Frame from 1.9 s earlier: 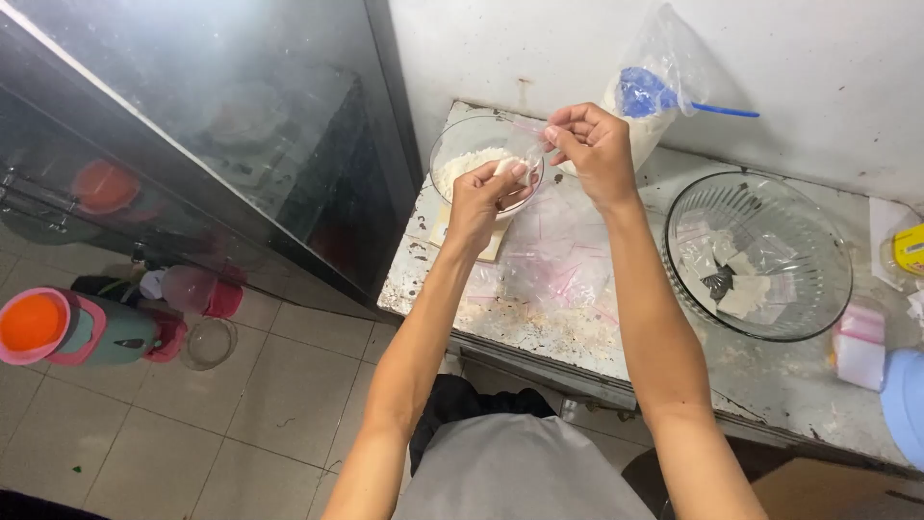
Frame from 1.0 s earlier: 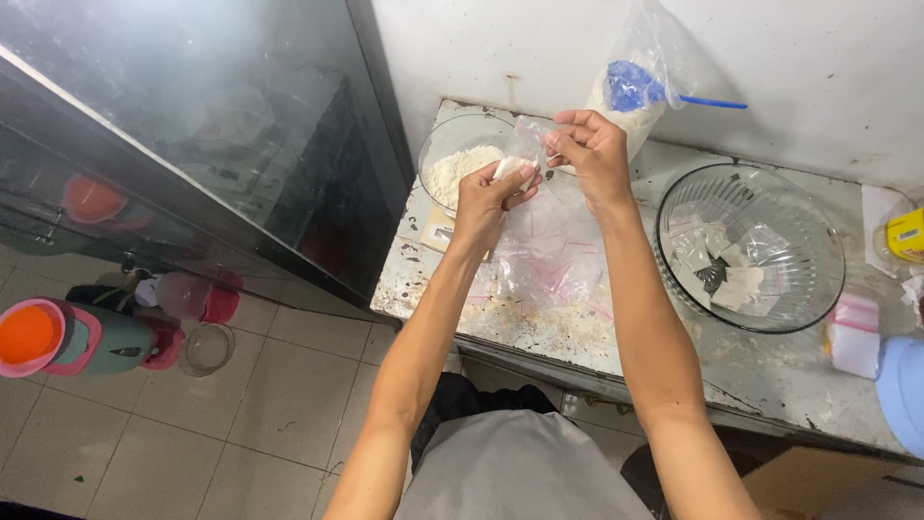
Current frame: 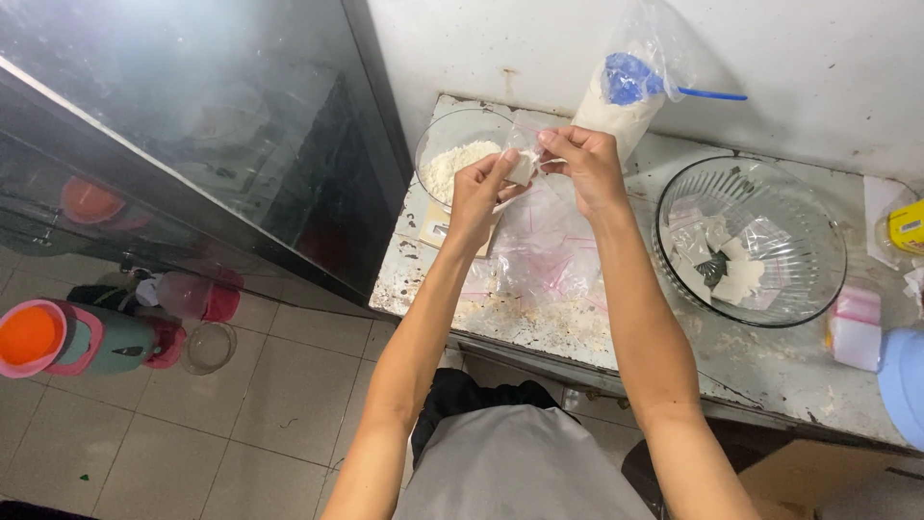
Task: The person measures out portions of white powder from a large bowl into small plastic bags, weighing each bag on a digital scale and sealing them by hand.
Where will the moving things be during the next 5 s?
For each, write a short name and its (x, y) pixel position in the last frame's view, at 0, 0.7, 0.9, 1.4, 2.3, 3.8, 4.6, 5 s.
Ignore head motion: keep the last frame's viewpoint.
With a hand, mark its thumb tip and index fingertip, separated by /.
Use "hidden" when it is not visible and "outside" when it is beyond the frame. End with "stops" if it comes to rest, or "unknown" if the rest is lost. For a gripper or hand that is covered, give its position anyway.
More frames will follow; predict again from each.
small zip bag of white powder: (521, 157) (527, 167) (528, 168) (536, 162) (607, 174) (704, 238) hidden hidden
left hand: (515, 152)/(523, 154) (526, 143)/(524, 140) (523, 147)/(521, 143) (528, 137)/(525, 137) (600, 174)/(593, 151) (624, 210)/(619, 200) (532, 270)/(532, 248) (543, 257)/(543, 238)
right hand: (541, 135)/(540, 136) (540, 145)/(539, 146) (541, 148)/(540, 147) (530, 173)/(532, 179) (635, 162)/(614, 173) (707, 235)/(705, 215) (552, 264)/(558, 250) (586, 232)/(580, 226)

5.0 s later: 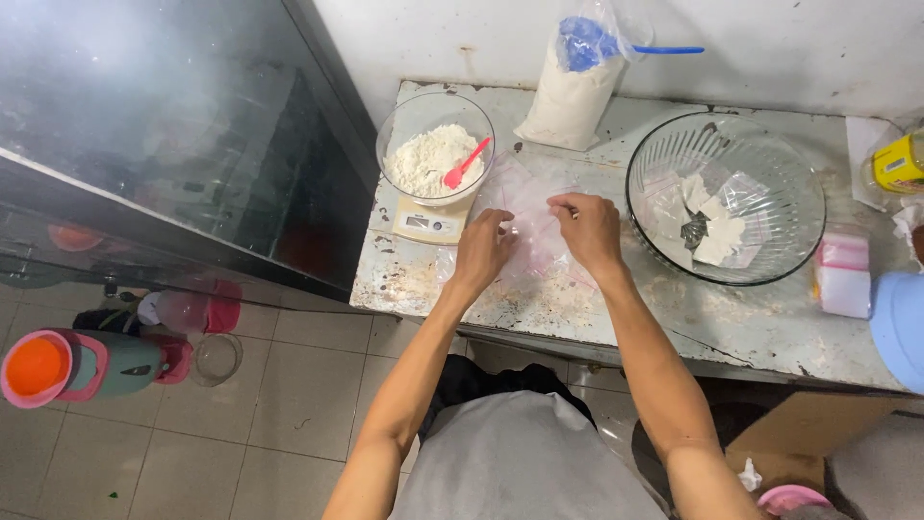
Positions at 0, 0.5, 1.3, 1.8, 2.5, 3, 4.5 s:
small clear zip bag with pink seal: (534, 224) (543, 197) (541, 173) (509, 164) (494, 164) (494, 153) (393, 144)
left hand: (513, 237)/(512, 218) (537, 192)/(524, 183) (542, 184)/(536, 171) (500, 172)/(503, 167) (511, 182)/(499, 137) (516, 166)/(498, 134) (420, 144)/(397, 118)
right hand: (554, 207)/(547, 201) (559, 192)/(556, 172) (544, 183)/(546, 182) (510, 179)/(510, 179) (503, 165)/(494, 162) (506, 158)/(503, 144) (482, 149)/(483, 146)

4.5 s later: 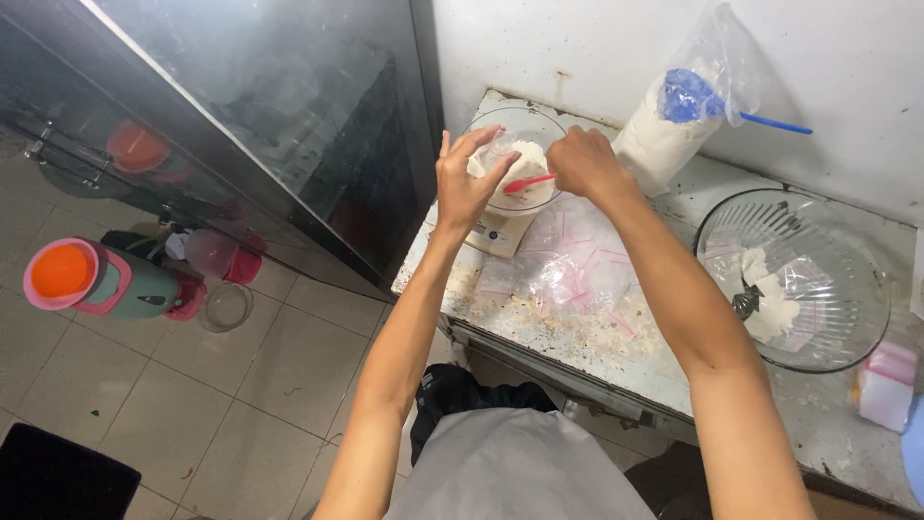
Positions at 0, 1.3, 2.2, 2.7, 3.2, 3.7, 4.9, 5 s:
small clear zip bag with pink seal: (492, 150) (479, 147) (500, 155) (514, 157) (504, 158) (476, 144) (487, 143) (498, 146)
small pink plastic spoon: (527, 182) (532, 164) (559, 146) (548, 147) (525, 144) (513, 173) (555, 133) (561, 132)
left hand: (519, 156)/(503, 127) (502, 149)/(484, 118) (523, 160)/(508, 131) (534, 165)/(521, 139) (528, 163)/(512, 134) (501, 141)/(483, 114) (515, 148)/(496, 117) (524, 153)/(504, 121)
right hand: (562, 174)/(562, 171) (557, 159)/(548, 159) (602, 151)/(589, 153) (581, 139)/(574, 161) (559, 138)/(556, 152) (539, 168)/(536, 186) (597, 138)/(587, 135) (602, 140)/(592, 134)

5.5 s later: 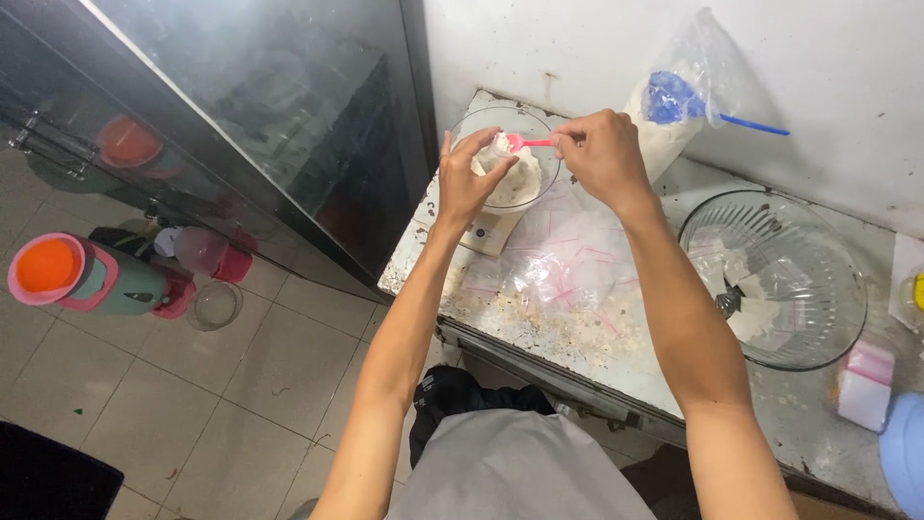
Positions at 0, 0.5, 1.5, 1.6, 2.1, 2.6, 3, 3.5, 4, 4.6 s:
small clear zip bag with pink seal: (492, 153) (487, 151) (500, 151) (504, 152) (516, 163) stops
small pink plastic spoon: (528, 143) (504, 135) (527, 177) stops
left hand: (517, 158)/(501, 126) (507, 155)/(492, 128) (515, 155)/(499, 128) (516, 157)/(504, 131) (510, 163)/(497, 166) (512, 149)/(515, 141) (511, 133)/(513, 130) (516, 139)/(514, 138) (494, 133)/(508, 136) (521, 180)/(522, 169)
right hand: (562, 139)/(548, 137) (536, 128)/(533, 144) (519, 150)/(523, 133) (516, 156)/(515, 141) (529, 150)/(533, 156) (531, 152)/(531, 154) (525, 150)/(527, 140) (526, 144)/(526, 140) (521, 138)/(519, 140) (531, 144)/(529, 144)

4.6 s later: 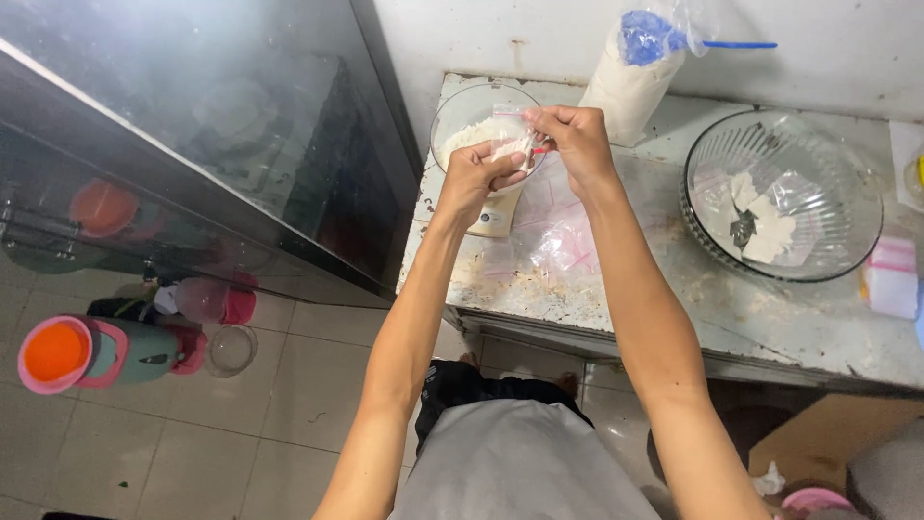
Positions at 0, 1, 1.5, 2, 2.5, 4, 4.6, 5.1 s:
small clear zip bag with pink seal: (510, 137) (526, 136) (510, 127) (531, 133) (568, 140) (775, 155) (730, 177) hidden
left hand: (523, 155)/(520, 144) (510, 116)/(540, 133) (508, 130)/(514, 132) (517, 137)/(532, 140) (552, 141)/(569, 143) (652, 192)/(666, 172) (607, 187)/(614, 168) (564, 234)/(573, 215)
right hand: (527, 116)/(524, 117) (540, 104)/(536, 108) (507, 122)/(513, 125) (541, 127)/(533, 130) (570, 141)/(571, 151) (807, 128)/(783, 137) (738, 155)/(732, 145) (616, 220)/(609, 211)

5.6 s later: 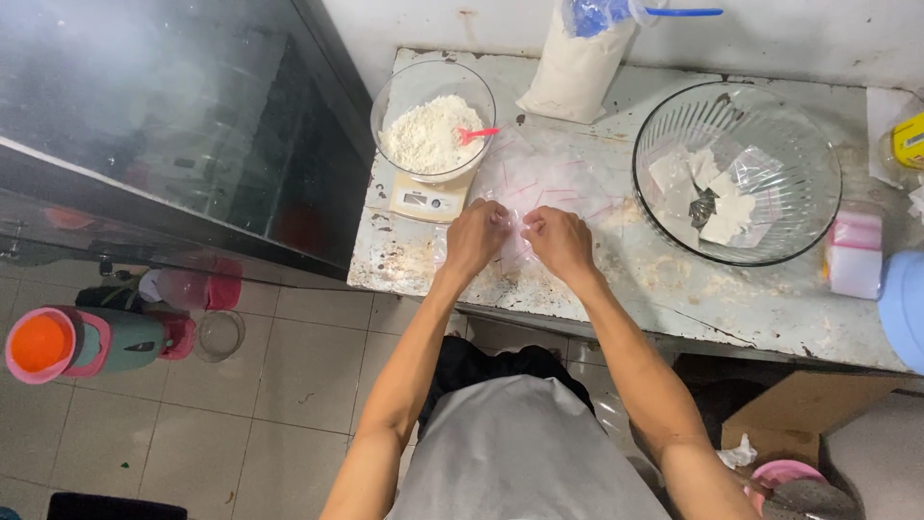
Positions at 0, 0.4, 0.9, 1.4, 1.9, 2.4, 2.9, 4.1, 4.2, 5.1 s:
small empty clear zip bag: (517, 227) (553, 206) (555, 184) (552, 155) (568, 139) (557, 142) (550, 147) (555, 153) (556, 153) (455, 138)
left hand: (507, 233)/(506, 217) (544, 192)/(545, 183) (536, 162)/(535, 167) (548, 157)/(546, 150) (557, 148)/(556, 140) (552, 151)/(550, 153) (542, 160)/(538, 163) (564, 168)/(562, 127) (562, 168)/(562, 129) (471, 142)/(457, 113)
right hand: (528, 236)/(525, 226) (570, 190)/(565, 178) (577, 178)/(573, 177) (553, 165)/(551, 161) (560, 155)/(562, 153) (564, 153)/(563, 156) (551, 158)/(556, 159) (568, 153)/(557, 152) (567, 150)/(555, 151) (457, 130)/(453, 124)

